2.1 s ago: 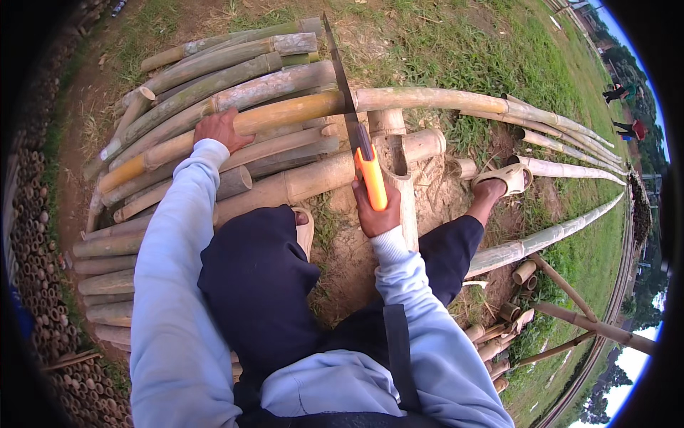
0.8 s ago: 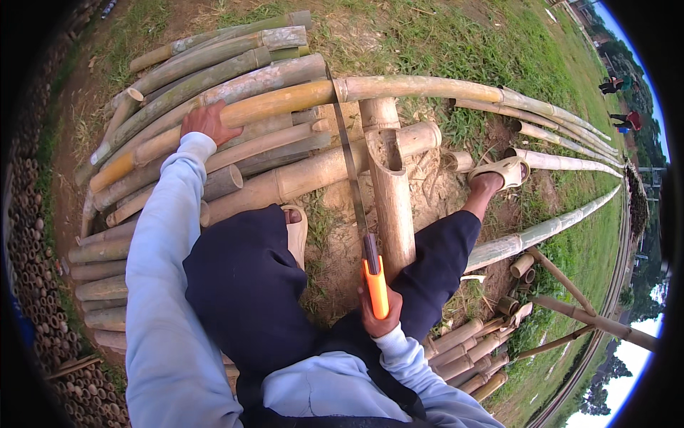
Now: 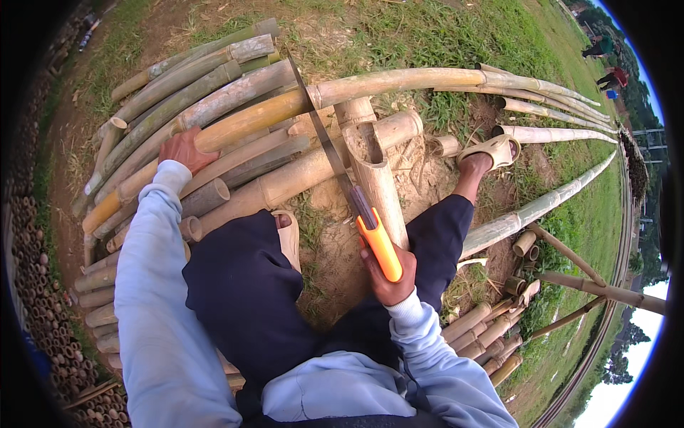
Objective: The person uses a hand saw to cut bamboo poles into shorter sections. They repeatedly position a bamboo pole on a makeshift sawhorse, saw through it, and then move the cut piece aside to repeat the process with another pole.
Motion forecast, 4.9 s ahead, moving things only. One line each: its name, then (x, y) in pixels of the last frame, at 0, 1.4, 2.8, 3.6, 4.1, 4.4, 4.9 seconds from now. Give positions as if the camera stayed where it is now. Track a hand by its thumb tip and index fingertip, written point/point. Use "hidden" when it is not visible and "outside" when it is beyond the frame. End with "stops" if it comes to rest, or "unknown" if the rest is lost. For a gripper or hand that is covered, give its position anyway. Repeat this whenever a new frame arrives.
hand saw with orange handle: (343, 180) (325, 112) (331, 136) (334, 158) (336, 159) (326, 130) (329, 126)
white-mottled thick bamboo section: (180, 123) (180, 123) (180, 123) (183, 118) (167, 128) (167, 136) (167, 136)
left hand: (223, 147)/(205, 129) (228, 150)/(211, 130) (228, 149)/(211, 128) (235, 112)/(230, 87) (212, 120)/(201, 99) (225, 146)/(207, 123) (223, 149)/(206, 125)
right hand: (365, 253)/(369, 247) (329, 174)/(338, 179) (337, 200)/(343, 202) (340, 227)/(344, 226) (344, 227)/(346, 222) (340, 196)/(344, 198) (340, 198)/(345, 202)

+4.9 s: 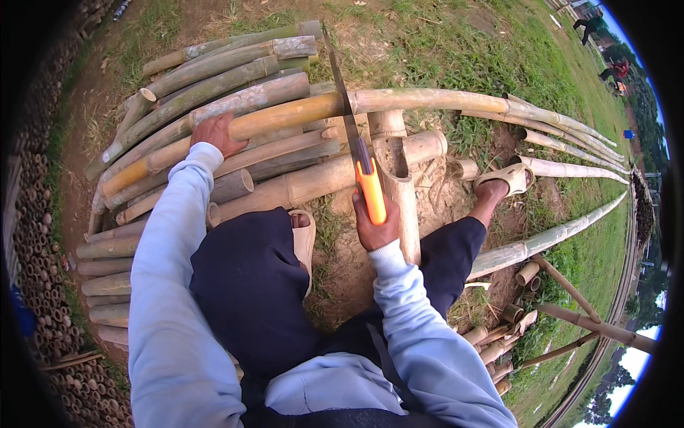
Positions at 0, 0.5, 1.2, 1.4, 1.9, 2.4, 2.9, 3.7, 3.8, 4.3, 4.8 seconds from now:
hand saw with orange handle: (354, 134) (356, 147) (348, 153) (357, 177) (354, 171) (387, 153) (448, 189) (514, 211) (518, 221) (539, 237) (550, 237)
yellow bamboo section: (219, 131) (220, 133) (213, 136) (216, 134) (214, 135) (216, 154) (148, 188) (163, 195) stops
long bamboo pole: (504, 106) (507, 106) (498, 100) (499, 101) (493, 97) (502, 97) stops
thin tan bamboo stick: (231, 162) (231, 162) (231, 162) (231, 162) (231, 162) (231, 162) (231, 162) (231, 162) (231, 162) (176, 186) (185, 153)
left hand: (244, 143)/(229, 117) (244, 143)/(229, 116) (243, 144)/(226, 116) (243, 144)/(226, 118) (240, 143)/(224, 124) (228, 166)/(225, 139) (147, 209)/(143, 183) (268, 156)/(264, 146) (276, 160)/(268, 150) (245, 151)/(251, 123) (334, 147)/(322, 103)
right hand: (356, 205)/(360, 209) (358, 212)/(363, 215) (349, 217)/(354, 212) (357, 239)/(363, 230) (356, 234)/(361, 225) (395, 239)/(395, 235) (447, 274)/(443, 272) (479, 292)/(479, 288) (486, 295)/(484, 292) (503, 304)/(493, 308) (516, 304)/(512, 306)

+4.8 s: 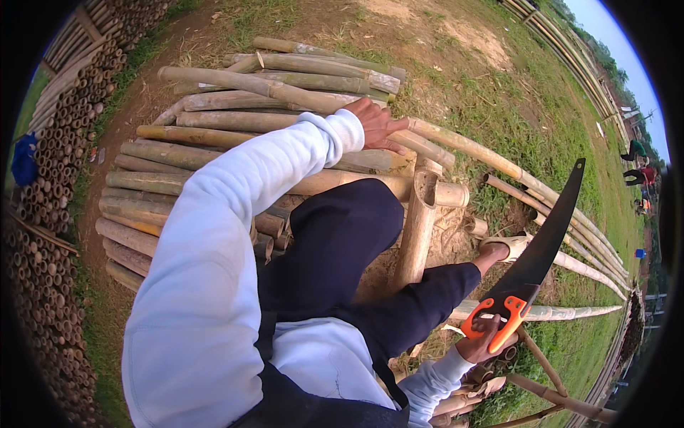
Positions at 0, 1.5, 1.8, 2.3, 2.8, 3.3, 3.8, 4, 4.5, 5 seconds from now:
hand saw with orange handle: (534, 264) (538, 304) (541, 303) (523, 252) (536, 262) (541, 267) (538, 262) (539, 268) (540, 273) (532, 268)
long bamboo pole: (518, 174) (530, 189) (497, 182) (513, 178) (508, 182) stops
thin tan bamboo stick: (315, 101) (337, 170) (337, 170) (337, 170) (301, 161) (326, 145) (340, 125) (340, 123) (341, 125) (361, 118)
left hand: (398, 154)/(399, 124) (413, 154)/(418, 134) (314, 143)/(325, 124) (232, 129)/(245, 103) (322, 188)/(328, 179) (343, 164)/(354, 138) (377, 157)/(402, 135) (378, 153)/(399, 132) (376, 147)/(393, 126) (368, 139)/(377, 121)
right hand: (499, 317)/(494, 321) (495, 344)/(493, 346) (500, 343)/(506, 341) (492, 305)/(487, 306) (497, 324)/(493, 320) (504, 320)/(494, 324) (502, 315)/(502, 320) (501, 318)/(500, 322) (502, 324)/(492, 328) (497, 316)/(487, 318)

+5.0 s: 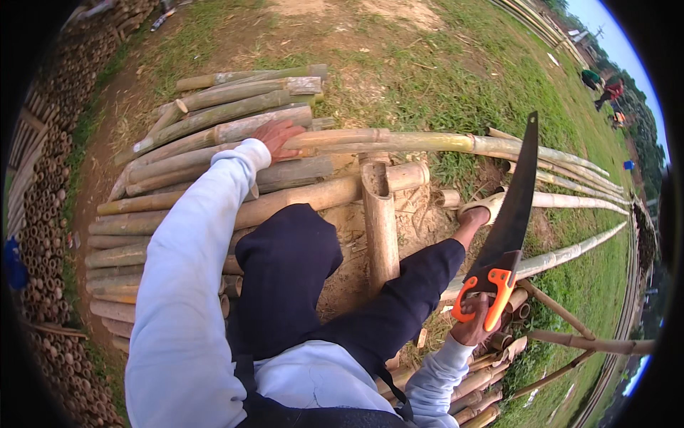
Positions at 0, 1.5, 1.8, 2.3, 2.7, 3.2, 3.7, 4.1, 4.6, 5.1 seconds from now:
hand saw with orange handle: (510, 230) (462, 223) (436, 212) (338, 184) (335, 186) (339, 226) (342, 243) (335, 217) (332, 198) (330, 185)
long bamboo pole: (468, 142) (461, 144) (438, 142) (430, 143) (428, 141) stops
thin tan bamboo stick: (262, 143) (324, 142) (277, 148) (225, 166) (224, 162) (221, 163) stops
left hand: (294, 153)/(298, 130) (320, 158)/(317, 139) (280, 166)/(280, 143) (287, 170)/(282, 152) stops
right hand: (483, 295)/(474, 299) (436, 287)/(441, 278) (417, 281)/(419, 272) (339, 247)/(342, 241) (334, 246)/(339, 244) (337, 279)/(340, 280) (338, 294)/(341, 286) (331, 273)/(334, 274) (329, 259)/(333, 260) (328, 247)/(333, 253)

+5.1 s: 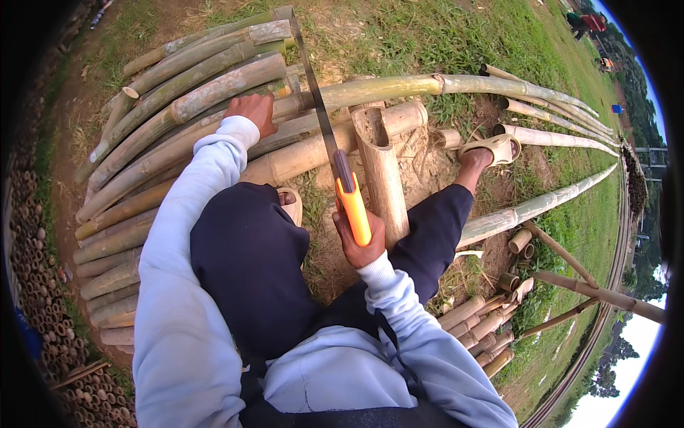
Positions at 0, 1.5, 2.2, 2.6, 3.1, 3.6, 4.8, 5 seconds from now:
hand saw with orange handle: (331, 144) (325, 109) (323, 107) (340, 149) (351, 194) (358, 215) (330, 112) (342, 179)
thin tan bamboo stick: (190, 142) (189, 143) (171, 169) stops
left hand: (271, 126)/(263, 110) (272, 126)/(265, 105) (260, 127)/(249, 102) (264, 125)/(252, 106) (262, 125)/(249, 105) (261, 125)/(250, 103) (263, 128)/(251, 108) (261, 134)/(251, 111)
right hand: (338, 218)/(344, 224) (331, 176)/(337, 184) (330, 183)/(334, 188) (349, 217)/(354, 222) (355, 256)/(357, 256) (361, 275)/(361, 267) (337, 189)/(344, 195) (350, 248)/(354, 241)

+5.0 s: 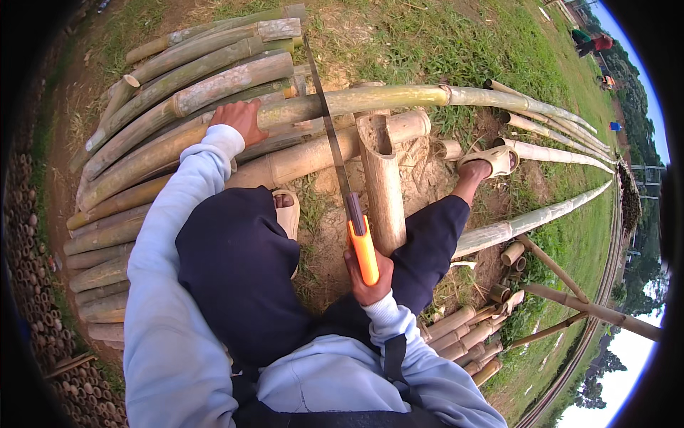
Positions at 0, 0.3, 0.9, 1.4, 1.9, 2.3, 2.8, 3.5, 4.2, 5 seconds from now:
hand saw with orange handle: (344, 184) (339, 117) (329, 110) (335, 123) (331, 101) (349, 195) (351, 213) (336, 114) (332, 144) (345, 196)
right hand: (350, 255)/(354, 247) (340, 198)/(346, 205) (335, 194)/(341, 202) (331, 192)/(339, 197) (333, 185)/(341, 192) (351, 257)/(354, 250) (351, 270)/(355, 264) (335, 193)/(342, 196) (337, 218)/(343, 218) (350, 266)/(353, 253)

